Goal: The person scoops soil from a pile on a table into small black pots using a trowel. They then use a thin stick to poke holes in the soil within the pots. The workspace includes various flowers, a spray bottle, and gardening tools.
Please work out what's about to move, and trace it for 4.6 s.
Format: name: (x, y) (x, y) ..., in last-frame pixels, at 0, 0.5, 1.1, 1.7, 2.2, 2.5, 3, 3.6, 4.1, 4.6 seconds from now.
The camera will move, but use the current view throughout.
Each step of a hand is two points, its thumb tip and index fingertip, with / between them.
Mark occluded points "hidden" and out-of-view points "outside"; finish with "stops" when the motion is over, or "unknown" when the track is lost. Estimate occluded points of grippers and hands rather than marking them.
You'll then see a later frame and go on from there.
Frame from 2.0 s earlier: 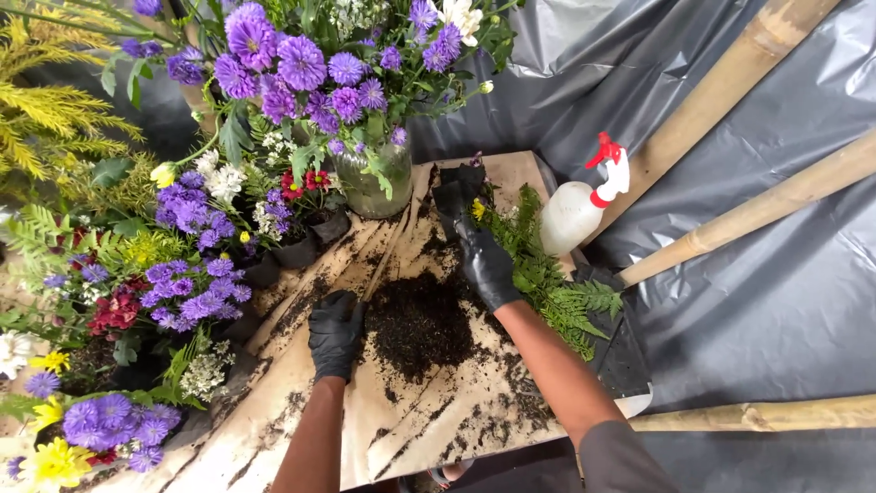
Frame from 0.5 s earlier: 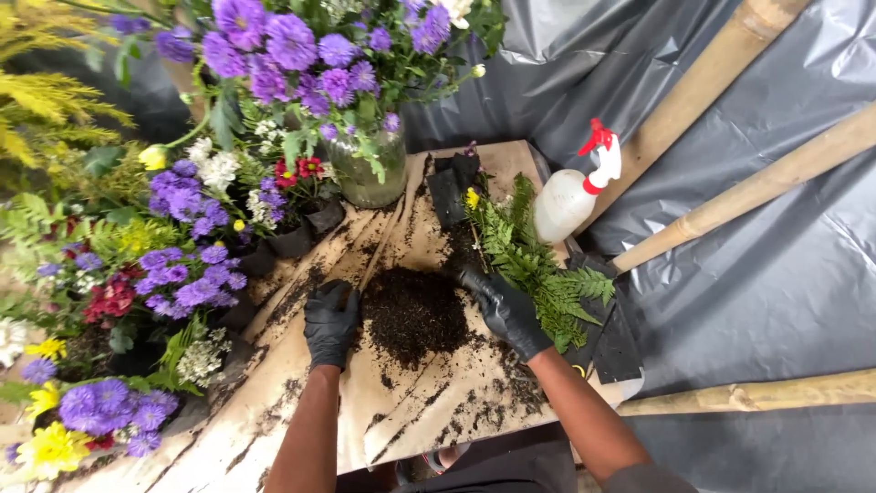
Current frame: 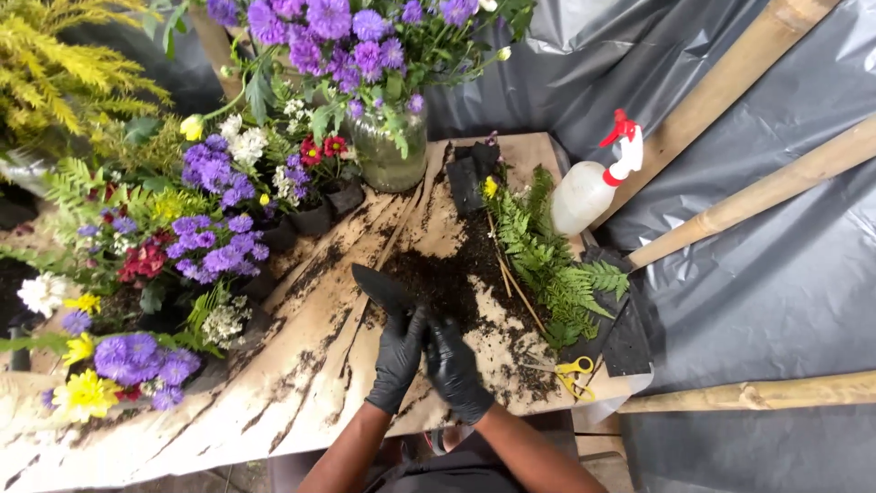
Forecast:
black hand trowel: (387, 292) (300, 275) (318, 272) (367, 292) (375, 288) (387, 280) (400, 288) (464, 273) (489, 279) (462, 278)
left hand: (428, 307)/(420, 300) (324, 293)/(319, 293) (312, 305)/(295, 290) (361, 330)/(344, 307) (354, 321)/(346, 299) (378, 318)/(369, 291) (409, 312)/(406, 305) (411, 308)/(410, 302) (428, 277)/(416, 254) (423, 279)/(418, 256)
right hand: (430, 341)/(430, 317) (427, 376)/(427, 354) (459, 429)/(443, 356) (457, 379)/(440, 360) (456, 381)/(438, 364) (457, 382)/(438, 363) (412, 367)/(404, 348) (455, 331)/(458, 320) (502, 327)/(509, 308) (467, 321)/(472, 295)

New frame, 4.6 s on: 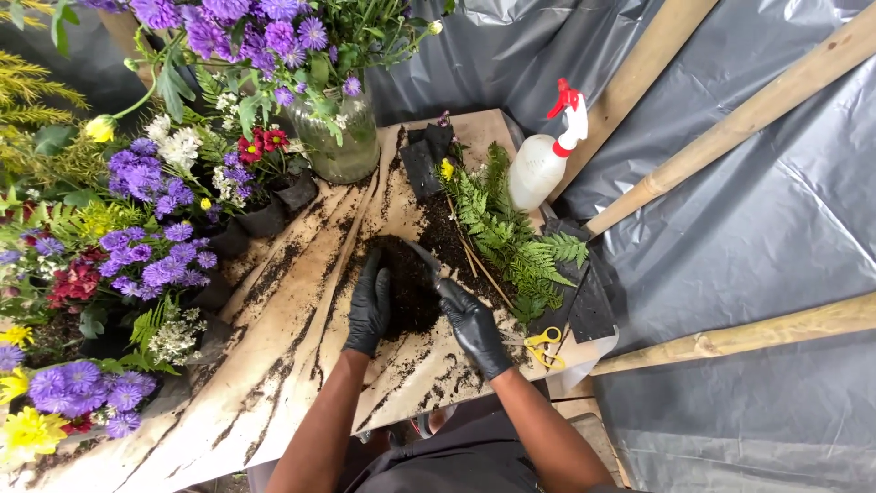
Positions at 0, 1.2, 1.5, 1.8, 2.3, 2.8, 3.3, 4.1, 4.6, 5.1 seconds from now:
black hand trowel: (427, 263) (457, 275) (437, 267) (416, 268) (427, 301) (446, 247) (466, 277) (426, 301) stops
left hand: (387, 268)/(380, 245) (367, 268)/(359, 246) (387, 267)/(382, 246) (374, 265)/(367, 242) (359, 253)/(361, 235) (377, 259)/(377, 239) (381, 259)/(375, 240) (351, 272)/(330, 251) (330, 279)/(317, 262) (332, 278)/(317, 260)
right hand: (436, 305)/(438, 279) (486, 323)/(493, 316) (456, 308)/(449, 290) (451, 311)/(458, 297) (471, 354)/(474, 336) (473, 290)/(479, 278) (484, 327)/(491, 323) (465, 303)/(470, 279) (453, 154)/(454, 155) (431, 140)/(430, 136)

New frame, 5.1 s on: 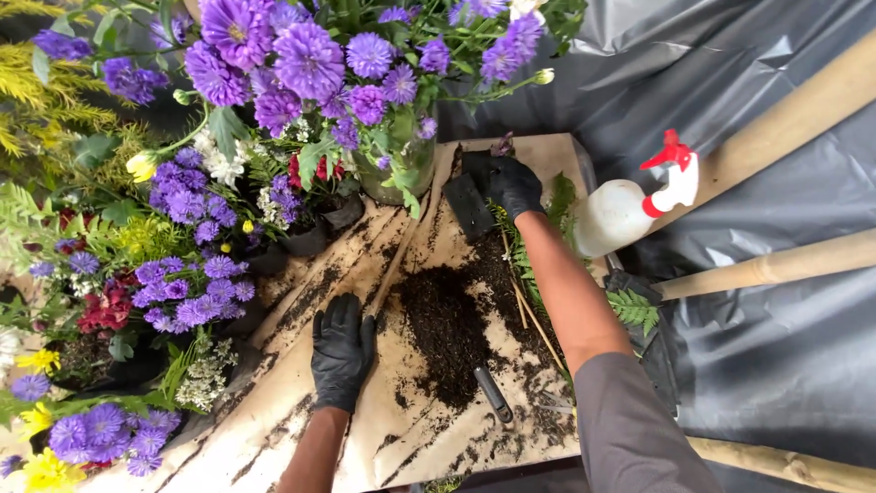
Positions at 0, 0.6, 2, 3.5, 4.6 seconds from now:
small black plastic bag pot: (467, 207) (471, 231) (400, 361) (427, 451) (408, 406)
left hand: (373, 317)/(359, 295) (374, 320)/(358, 298) (395, 359)/(389, 348) (411, 405)/(411, 378) (399, 371)/(393, 361)
right hand: (492, 168)/(490, 161) (454, 200)/(460, 188) (441, 364)/(445, 342) (442, 419)/(434, 410) (433, 416)/(437, 410)

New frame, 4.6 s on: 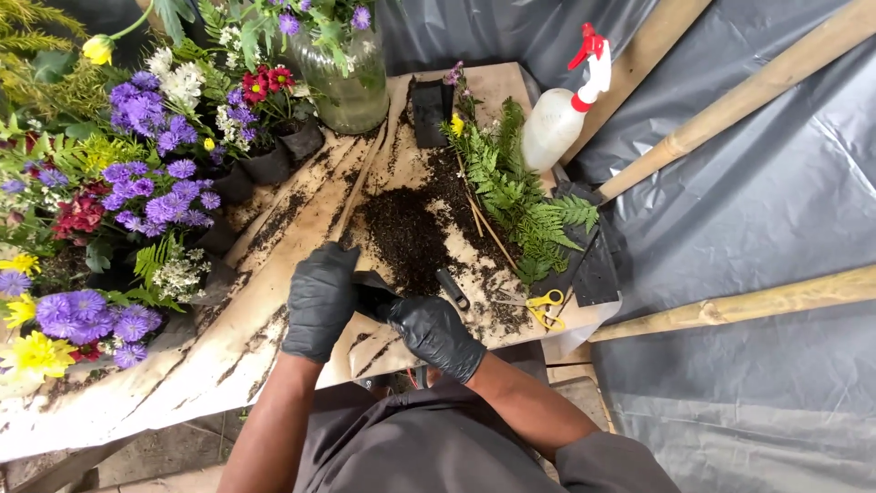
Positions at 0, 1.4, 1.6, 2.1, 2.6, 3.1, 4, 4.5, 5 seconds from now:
black hand trowel: (438, 271) (436, 249) (437, 245) (451, 221) (423, 233) (389, 233) (448, 198) (435, 214) (457, 300)
small black plastic bag pot: (374, 297) (367, 261) (368, 257) (376, 236) (374, 237) (369, 245) (352, 249) stops
left hand: (363, 265)/(357, 258) (354, 247)/(348, 252) (352, 242)/(349, 238) (349, 229)/(351, 239) (358, 231)/(361, 238) (350, 236)/(353, 244) (359, 274)/(363, 267) (412, 276)/(410, 249) (405, 250)/(399, 223)
right hand: (403, 321)/(407, 318) (459, 271)/(466, 259) (472, 257)/(471, 251) (518, 229)/(511, 227) (488, 221)/(484, 223) (433, 197)/(434, 195) (492, 219)/(496, 203) (485, 239)/(485, 219) (511, 316)/(507, 298)

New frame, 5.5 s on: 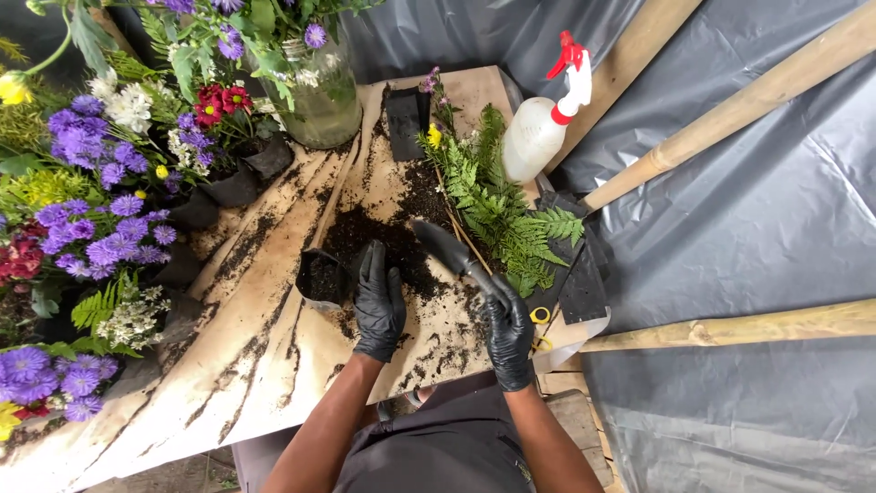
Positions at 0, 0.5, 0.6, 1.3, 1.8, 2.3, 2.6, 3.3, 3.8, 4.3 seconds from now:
black hand trowel: (446, 248) (425, 263) (415, 264) (412, 274) (397, 259) (340, 268) (328, 266) (387, 245) (380, 246) (380, 246)
small black plastic bag pot: (322, 278) (322, 278) (322, 278) (322, 278) (318, 278) (314, 285) (313, 285) (318, 282) (328, 278) (331, 294)
left hand: (393, 269)/(381, 241) (388, 240)/(354, 220) (392, 237)/(360, 216) (393, 208)/(379, 180) (305, 261)/(286, 251) (311, 268)/(297, 255) (312, 269)/(298, 256) (308, 272)/(299, 262) (307, 278)/(308, 268) (335, 302)/(328, 273)
right hand: (487, 292)/(493, 274) (452, 307)/(456, 293) (447, 306)/(450, 295) (455, 290)/(451, 287) (471, 262)/(465, 260) (406, 229)/(409, 224) (385, 249)/(382, 233) (429, 268)/(448, 251) (352, 279)/(347, 274) (484, 273)/(490, 272)

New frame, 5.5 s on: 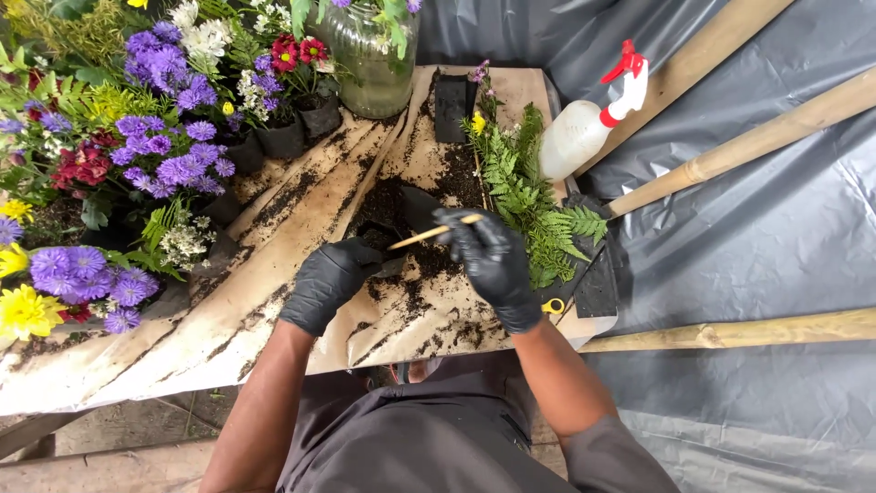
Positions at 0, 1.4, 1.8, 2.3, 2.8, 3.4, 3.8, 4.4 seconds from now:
thin wooden stick: (434, 231) (382, 238) (374, 241) (396, 240) (400, 242) (416, 247) (416, 236) (406, 233)
left hand: (385, 265)/(385, 259) (375, 270)/(373, 264) (378, 271)/(377, 265) (387, 276)/(387, 269) (395, 274)/(393, 264) (390, 246)/(389, 228) (375, 245)/(363, 224) (373, 249)/(356, 227)
right hand: (450, 220)/(444, 213) (385, 224)/(385, 235) (378, 228)/(379, 236) (396, 235)/(397, 234) (398, 242)/(404, 237) (419, 241)/(420, 234) (411, 226)/(411, 218) (421, 214)/(414, 212)

